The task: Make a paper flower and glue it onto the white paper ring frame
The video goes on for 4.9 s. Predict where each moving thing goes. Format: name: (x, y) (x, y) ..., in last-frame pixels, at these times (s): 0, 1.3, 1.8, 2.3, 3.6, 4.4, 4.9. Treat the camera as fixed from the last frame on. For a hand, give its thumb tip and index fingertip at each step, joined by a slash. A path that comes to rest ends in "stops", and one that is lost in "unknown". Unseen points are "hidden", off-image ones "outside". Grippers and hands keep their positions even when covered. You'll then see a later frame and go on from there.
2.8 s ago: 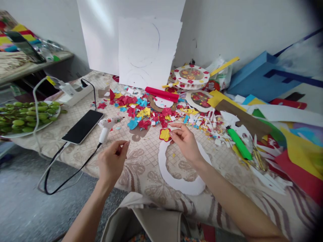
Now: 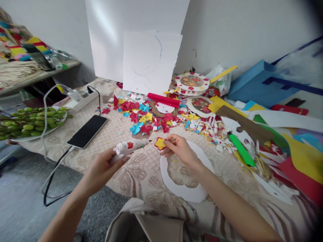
yellow and red paper flower: (160, 143) (155, 140) stops
white hot glue gun: (125, 149) (107, 127) (109, 129) stops
left hand: (126, 159)/(126, 157) (113, 133)/(111, 133) (113, 138)/(106, 130) (121, 154)/(114, 143) (180, 143)/(183, 141) stops
right hand: (163, 141)/(166, 143) (170, 134)/(167, 135) (214, 141)/(214, 145) (210, 143)/(209, 142) (204, 123)/(197, 122) (195, 120)/(192, 122) (196, 121)/(193, 122)

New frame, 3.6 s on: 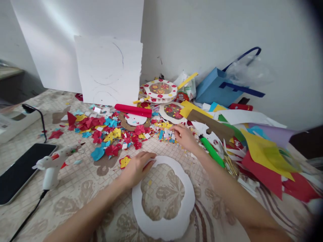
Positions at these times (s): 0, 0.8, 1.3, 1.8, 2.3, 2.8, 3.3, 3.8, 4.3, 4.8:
right hand: (176, 132)/(170, 132) (168, 130)/(166, 131) (169, 130)/(167, 132) (169, 130)/(167, 131) (170, 129)/(169, 130) (172, 131)/(170, 129) (173, 134)/(169, 132) (173, 131)/(170, 133) (172, 138)/(172, 138) (176, 135)/(174, 137)

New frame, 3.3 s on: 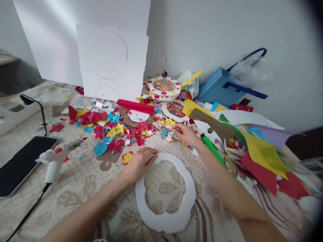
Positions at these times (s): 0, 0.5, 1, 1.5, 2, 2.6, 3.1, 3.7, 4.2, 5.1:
left hand: (155, 156)/(158, 155) (155, 157)/(159, 155) (156, 156)/(159, 155) (156, 157)/(159, 155) (156, 156)/(159, 155) (155, 156)/(159, 155) (154, 152)/(158, 148) (159, 145)/(162, 146) (158, 143)/(158, 144) (156, 146)/(157, 147)
right hand: (176, 132)/(172, 130) (175, 129)/(173, 130) (175, 136)/(174, 136) (179, 133)/(177, 134) (176, 138)/(173, 139) (165, 142)/(163, 142) (168, 140)/(166, 141) (166, 142)/(164, 142) (168, 141)/(164, 139) (174, 126)/(171, 128)

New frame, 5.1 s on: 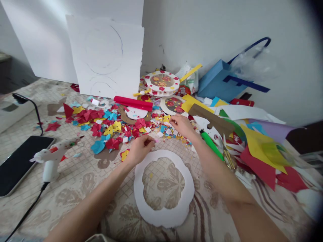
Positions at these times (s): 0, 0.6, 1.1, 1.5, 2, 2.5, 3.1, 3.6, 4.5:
right hand: (172, 122)/(170, 124) (171, 124)/(168, 126) (171, 124)/(167, 125) (172, 123)/(170, 124) (167, 134)/(167, 134) (162, 140)/(162, 139) (162, 140)/(162, 139) (160, 141)/(159, 139) (160, 138)/(159, 137)

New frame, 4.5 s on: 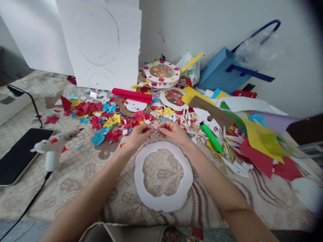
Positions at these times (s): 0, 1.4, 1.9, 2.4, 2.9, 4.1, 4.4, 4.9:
left hand: (156, 130)/(155, 131) (140, 121)/(140, 122) (139, 120)/(138, 120) (143, 123)/(142, 123) (143, 123)/(142, 123) (144, 124)/(143, 124) (145, 125)/(144, 126) (149, 127)/(148, 128)
right hand: (159, 130)/(158, 129) (193, 114)/(192, 116) (191, 116)/(189, 118) (167, 131)/(166, 134) (151, 137)/(149, 137) (163, 130)/(161, 132) (161, 138)/(159, 139) (161, 138)/(160, 138)

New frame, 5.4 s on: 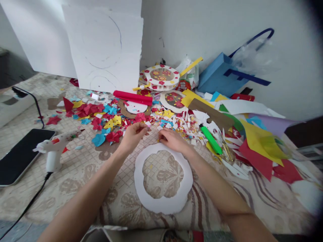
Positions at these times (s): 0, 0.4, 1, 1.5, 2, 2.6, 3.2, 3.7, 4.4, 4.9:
tiny yellow paper piece: (159, 141) (159, 132) (157, 134) (155, 136) hidden hidden hidden hidden hidden hidden
left hand: (149, 128)/(148, 129) (150, 129)/(149, 129) (146, 124)/(143, 125) (146, 124)/(144, 126) (139, 118)/(137, 121) (137, 118)/(136, 120) (141, 120)/(139, 122) (142, 121)/(140, 123) stops
right hand: (162, 139)/(160, 140) (162, 134)/(158, 132) (163, 134)/(160, 133) (165, 118)/(163, 121) (157, 136)/(153, 136) (158, 136)/(154, 138) (158, 136)/(154, 136) (155, 136)/(152, 139) (178, 124)/(171, 122) (174, 126)/(168, 124)

